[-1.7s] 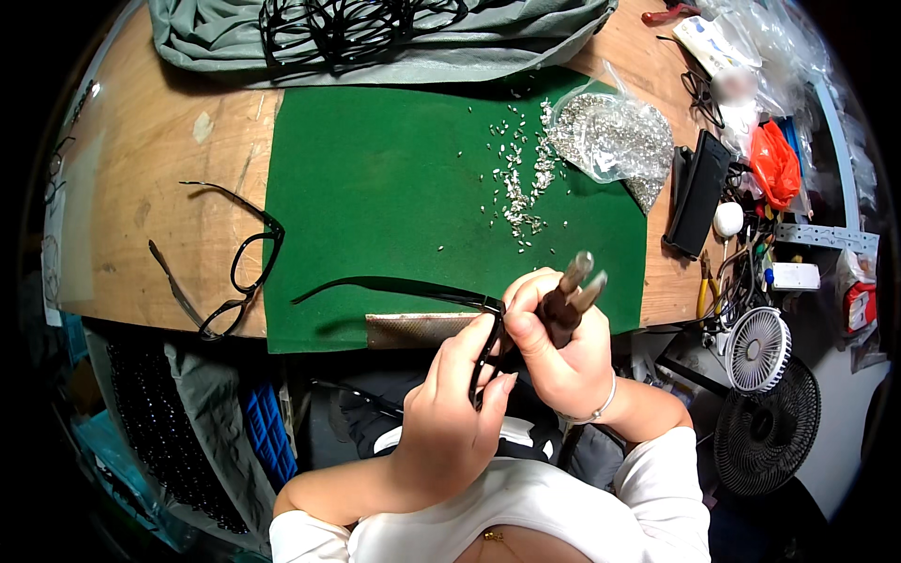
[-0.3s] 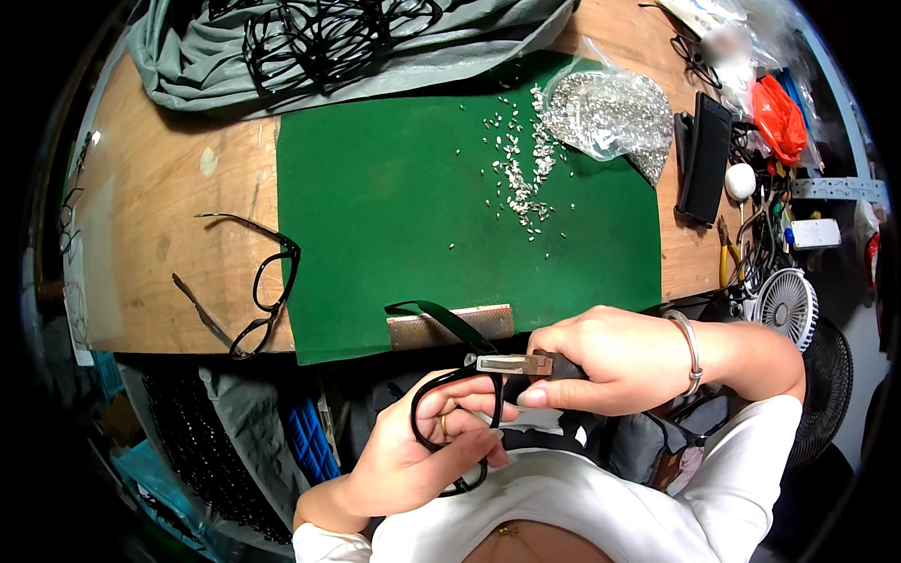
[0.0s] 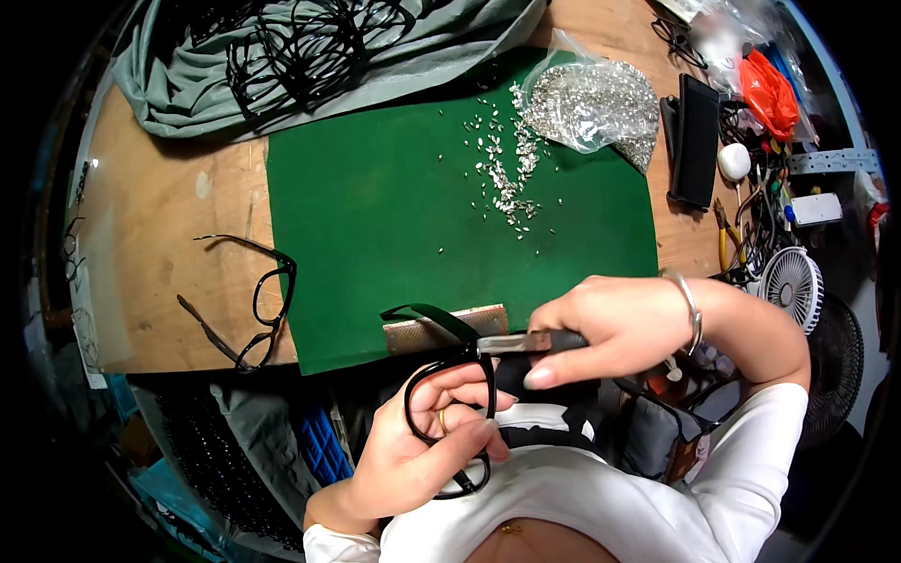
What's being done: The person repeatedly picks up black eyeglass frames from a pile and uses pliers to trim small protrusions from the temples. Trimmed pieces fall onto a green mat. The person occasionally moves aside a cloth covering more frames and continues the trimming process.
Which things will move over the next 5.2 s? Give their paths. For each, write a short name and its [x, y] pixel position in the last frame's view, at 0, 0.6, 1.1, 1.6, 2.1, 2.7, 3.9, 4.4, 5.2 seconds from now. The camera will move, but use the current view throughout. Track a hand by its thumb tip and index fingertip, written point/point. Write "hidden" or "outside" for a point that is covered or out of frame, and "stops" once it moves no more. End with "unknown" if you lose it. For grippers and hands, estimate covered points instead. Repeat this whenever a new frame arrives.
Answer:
metal pliers with dark handles: [535, 342] [532, 267] [536, 273] [577, 177] [572, 229] [540, 268] [555, 282] [556, 233] [543, 258]
black eyeglass frame: [453, 412] [256, 284] [238, 314] stops
black eyeglass frame: hidden hidden hidden [366, 242] [432, 247] [435, 236] [428, 246] [435, 340] [489, 350]
left hand: [480, 433]/[481, 362] [275, 285]/[250, 261] [320, 70]/[307, 63] [293, 337]/[289, 276] [512, 356]/[410, 263] [518, 348]/[412, 255] [488, 367]/[399, 255] [487, 425]/[421, 328] [513, 373]/[486, 315]
right hand: [535, 379]/[552, 351] [520, 300]/[537, 282] [526, 304]/[536, 287] [575, 200]/[586, 193] [551, 268]/[559, 254] [511, 319]/[507, 315] [551, 314]/[554, 260] [567, 253]/[569, 238] [499, 305]/[503, 303]

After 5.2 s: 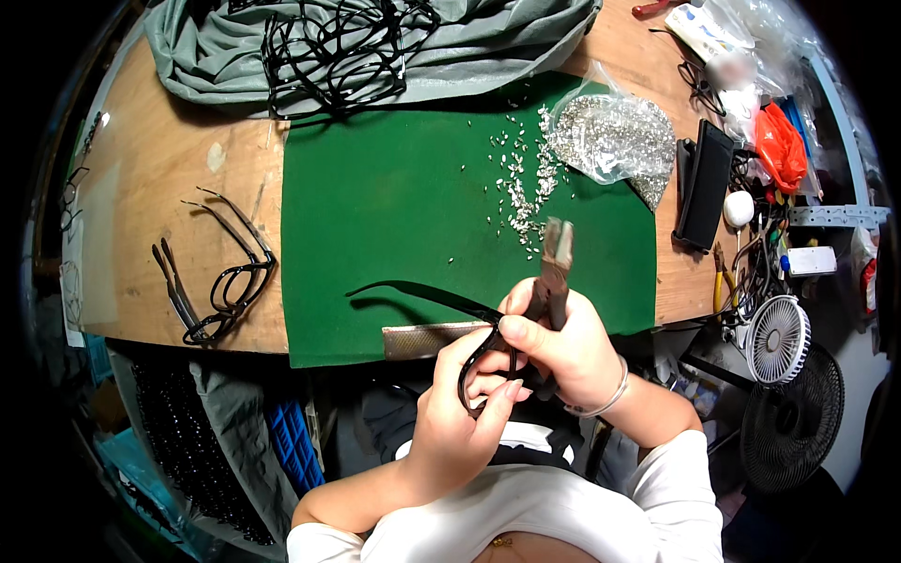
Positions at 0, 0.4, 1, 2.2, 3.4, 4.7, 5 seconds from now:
metal pliers with dark handles: [555, 279] [561, 303] [530, 379] [558, 294] [545, 218] [546, 348] [521, 388]
black eyeglass frame: [490, 363] [472, 400] [456, 420] [228, 273] [222, 289] stops
black eyeglass frame: hidden hidden hidden hidden [416, 287] [429, 268] [437, 265]
left hand: [510, 388]/[491, 328] [494, 429]/[481, 354] [477, 445]/[483, 385] [249, 279]/[229, 247] [467, 389]/[362, 296] [488, 403]/[397, 277] [493, 407]/[397, 272]
right hand: [508, 320]/[510, 317] [521, 354]/[518, 350] [521, 412]/[539, 393] [543, 324]/[550, 313] [553, 243]/[561, 235] [537, 403]/[531, 381] [519, 434]/[534, 404]

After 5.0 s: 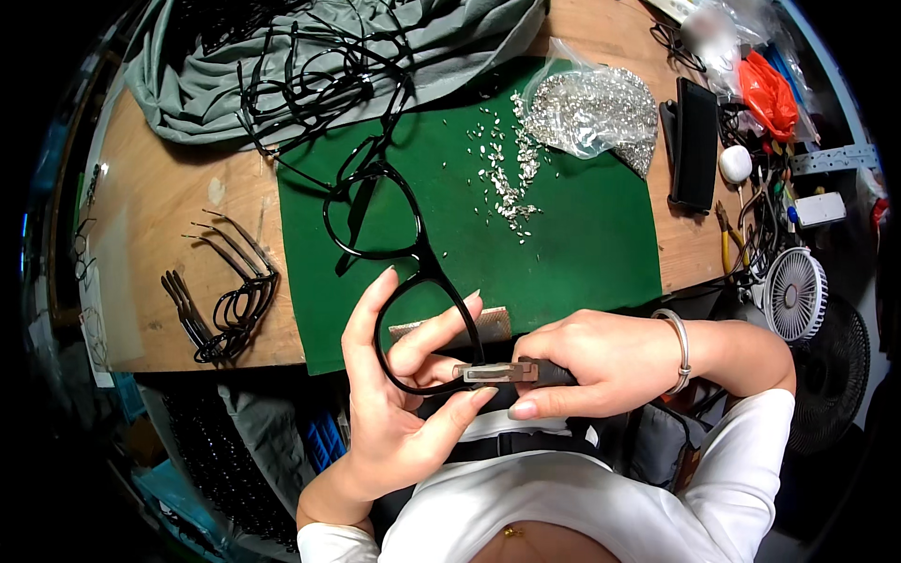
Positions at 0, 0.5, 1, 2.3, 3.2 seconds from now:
metal pliers with dark handles: [521, 372] [544, 284] [529, 227] [524, 262] [527, 365]
black eyeglass frame: [417, 262] [418, 251] [444, 335] [480, 363] [461, 410]
left hand: [489, 391]/[382, 273] [484, 364]/[395, 258] [482, 404]/[416, 325] [506, 398]/[483, 325] [484, 437]/[482, 375]
right hand: [521, 417]/[538, 386] [532, 325]/[534, 270] [547, 253]/[549, 235] [497, 316]/[501, 322] [520, 394]/[545, 368]

